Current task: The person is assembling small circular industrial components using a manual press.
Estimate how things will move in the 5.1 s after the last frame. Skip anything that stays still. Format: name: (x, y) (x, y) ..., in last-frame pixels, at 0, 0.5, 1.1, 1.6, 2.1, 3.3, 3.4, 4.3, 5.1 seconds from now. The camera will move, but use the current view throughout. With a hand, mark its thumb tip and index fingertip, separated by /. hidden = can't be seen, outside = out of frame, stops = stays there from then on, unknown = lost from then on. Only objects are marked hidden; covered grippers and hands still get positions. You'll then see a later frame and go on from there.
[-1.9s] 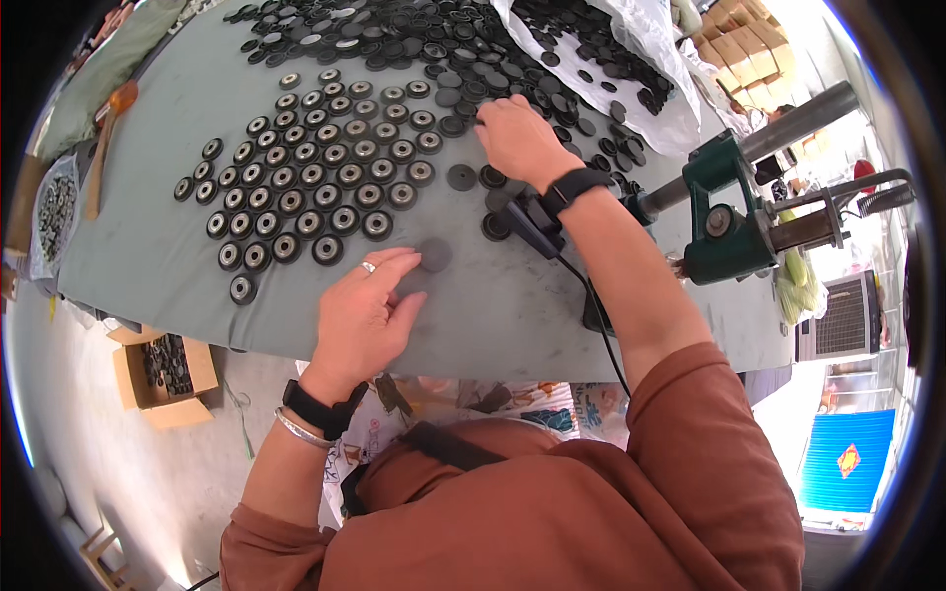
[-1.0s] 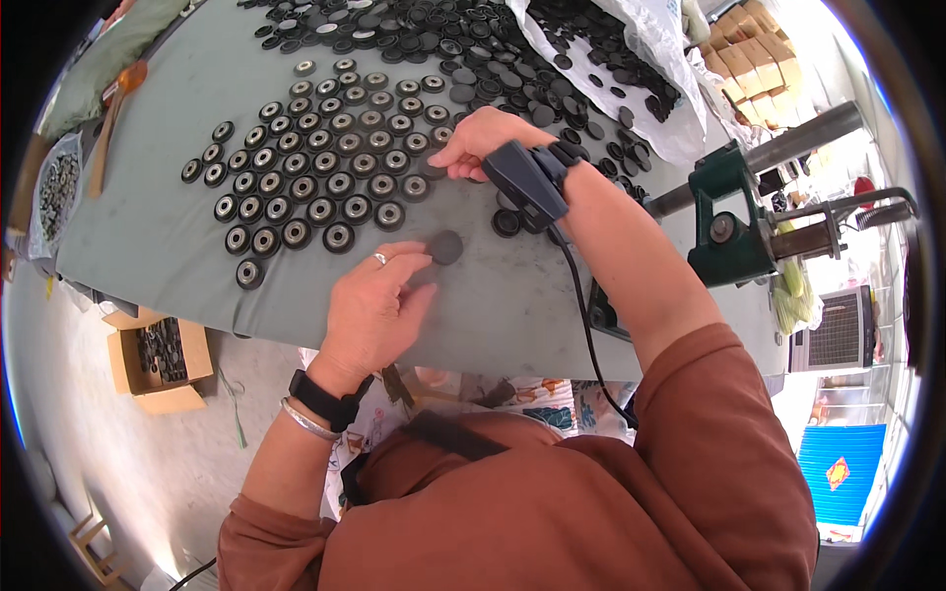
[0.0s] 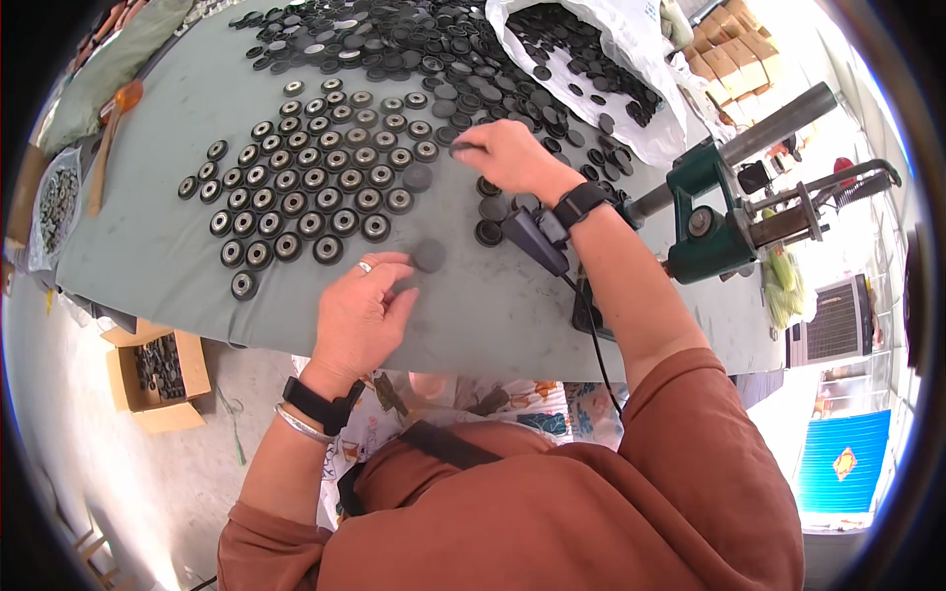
black round plastic cap: (461, 148) (421, 149) (473, 194) (472, 212) stops
black round plastic cap: hidden hidden (496, 147) (496, 148) (509, 122) (412, 150) (407, 152) (448, 197) (447, 198)
black round plastic cap: hidden hidden hidden hidden hidden hidden hidden (475, 153) (451, 131)
right hand: (460, 167)/(454, 148) (417, 143)/(428, 143) (470, 192)/(489, 199) (504, 154)/(513, 138) (527, 109)/(494, 109) (422, 142)/(421, 142) (409, 140)/(409, 143) (463, 196)/(467, 181) (454, 138)/(458, 122)

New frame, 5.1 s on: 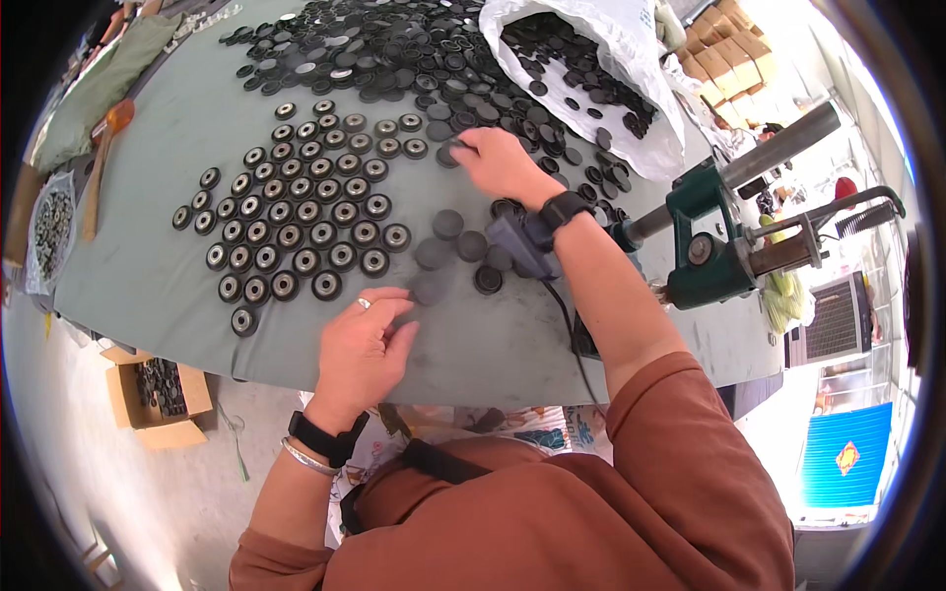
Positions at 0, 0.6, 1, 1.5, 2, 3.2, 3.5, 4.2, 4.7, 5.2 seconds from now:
black round plastic cap: (449, 154) (418, 143) (434, 201) stops
black round plastic cap: hidden hidden hidden (424, 135) (386, 144) (410, 154) stops
black round plastic cap: hidden hidden hidden hidden hidden hidden hidden (564, 155) (453, 151) (386, 174)
right hand: (452, 160)/(457, 142) (424, 140)/(431, 140) (485, 128)/(503, 126) (421, 132)/(424, 127) (385, 143)/(403, 151) (630, 204)/(634, 190) (591, 239)/(596, 229) (571, 145)/(567, 153) (458, 145)/(454, 145) (390, 164)/(395, 168)

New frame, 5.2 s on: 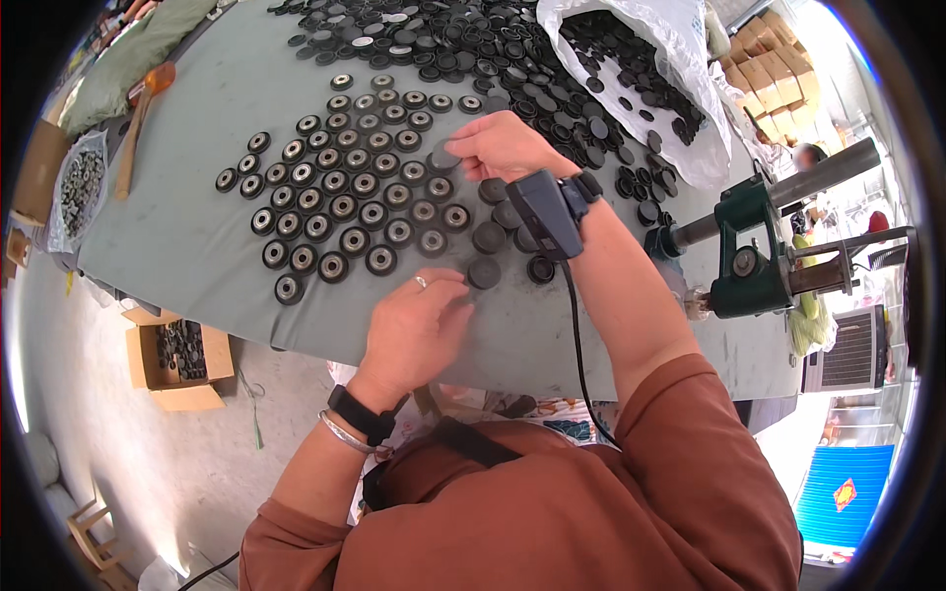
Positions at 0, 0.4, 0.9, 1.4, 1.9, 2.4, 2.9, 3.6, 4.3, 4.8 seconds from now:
black round plastic cap: hidden hidden (561, 162) (462, 211) (455, 215) (457, 216) (460, 212) (519, 179) (459, 211) (483, 206)
right hand: (448, 146)/(451, 150) (439, 157)/(455, 160) (569, 174)/(560, 156) (464, 205)/(461, 203) (448, 209)/(457, 204) (454, 215)/(467, 210) (460, 206)/(464, 201) (533, 166)/(510, 175) (468, 204)/(477, 202) (452, 217)/(448, 210)

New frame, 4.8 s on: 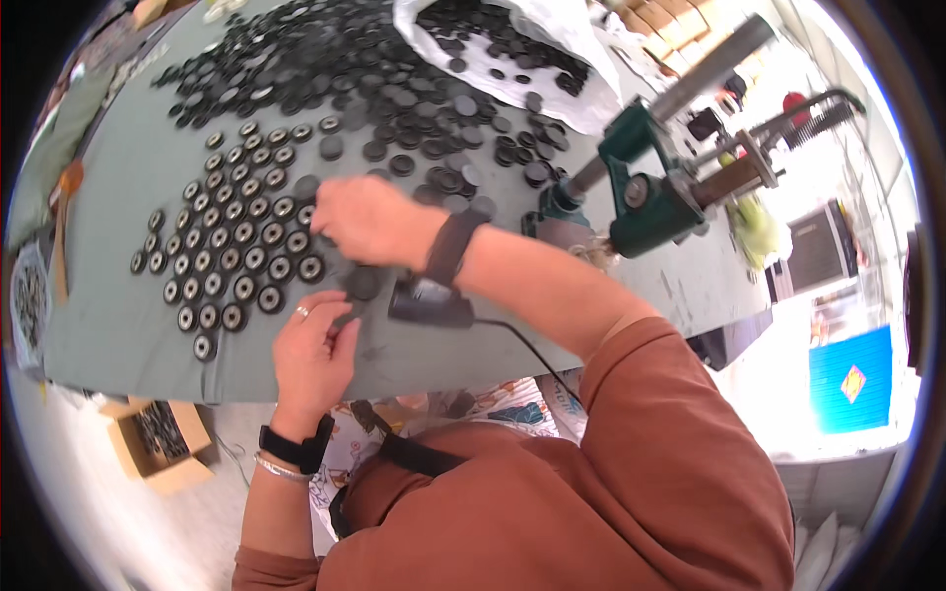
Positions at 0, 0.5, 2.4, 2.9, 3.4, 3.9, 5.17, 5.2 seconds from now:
black round plastic cap: (348, 220) (369, 208) (369, 208) (369, 208) (369, 208) (369, 208) hidden hidden
right hand: (333, 238)/(329, 233) (421, 180)/(418, 170) (317, 211)/(331, 202) (372, 211)/(368, 203) (428, 95)/(432, 97) (460, 59)/(460, 54) (339, 176)/(354, 172) (338, 161)/(354, 160)

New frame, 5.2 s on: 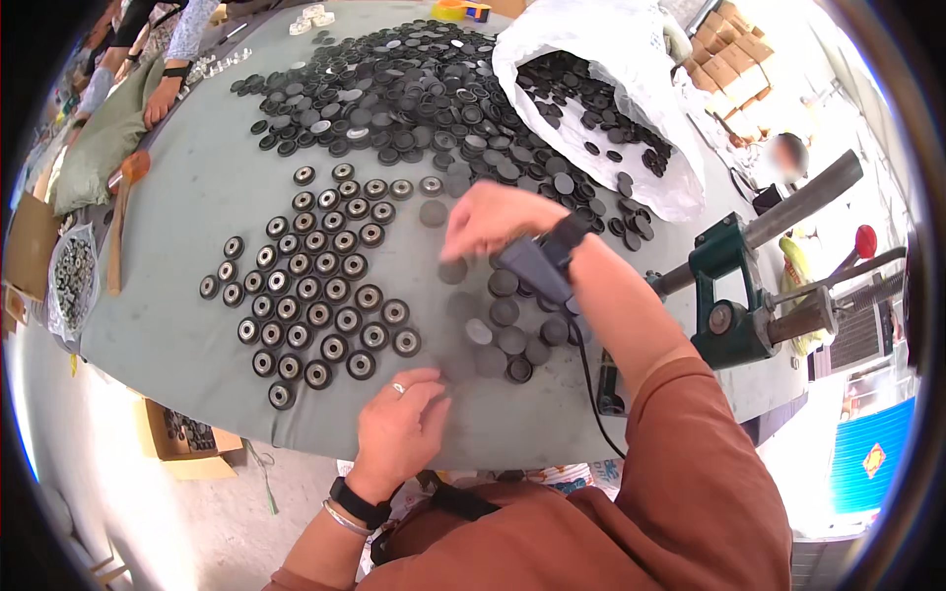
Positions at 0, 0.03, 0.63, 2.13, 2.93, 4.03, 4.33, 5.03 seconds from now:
black round plastic cap: hidden hidden (433, 173) (436, 169) (429, 171) (455, 243) stops
right hand: (442, 244)/(456, 241) (443, 229)/(457, 228) (436, 168)/(434, 161) (426, 162)/(450, 152) (439, 192)/(427, 164) (453, 164)/(447, 141) (451, 157)/(434, 158) (468, 178)/(466, 154)

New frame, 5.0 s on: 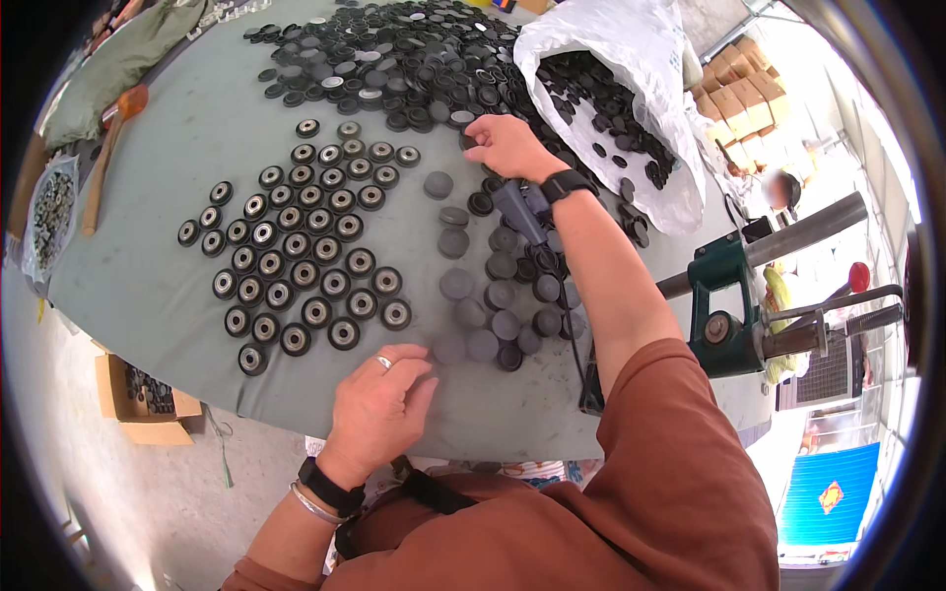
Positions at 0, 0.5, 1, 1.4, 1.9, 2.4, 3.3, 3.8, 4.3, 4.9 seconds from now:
left hand: (429, 384)/(425, 372) (430, 385)/(426, 372) (424, 382)/(422, 371) (422, 386)/(421, 375) (413, 381)/(415, 372) (415, 382)/(414, 372) (412, 384)/(412, 372) (405, 378)/(408, 370) (416, 381)/(418, 370) (418, 383)/(415, 372)
right hand: (469, 158)/(470, 134) (465, 141)/(459, 138) (441, 127)/(440, 104) (443, 127)/(452, 104) (547, 156)/(554, 156) (563, 150)/(550, 158) (456, 144)/(475, 119) (537, 149)/(574, 144) (550, 162)/(550, 158) (559, 145)/(560, 139)

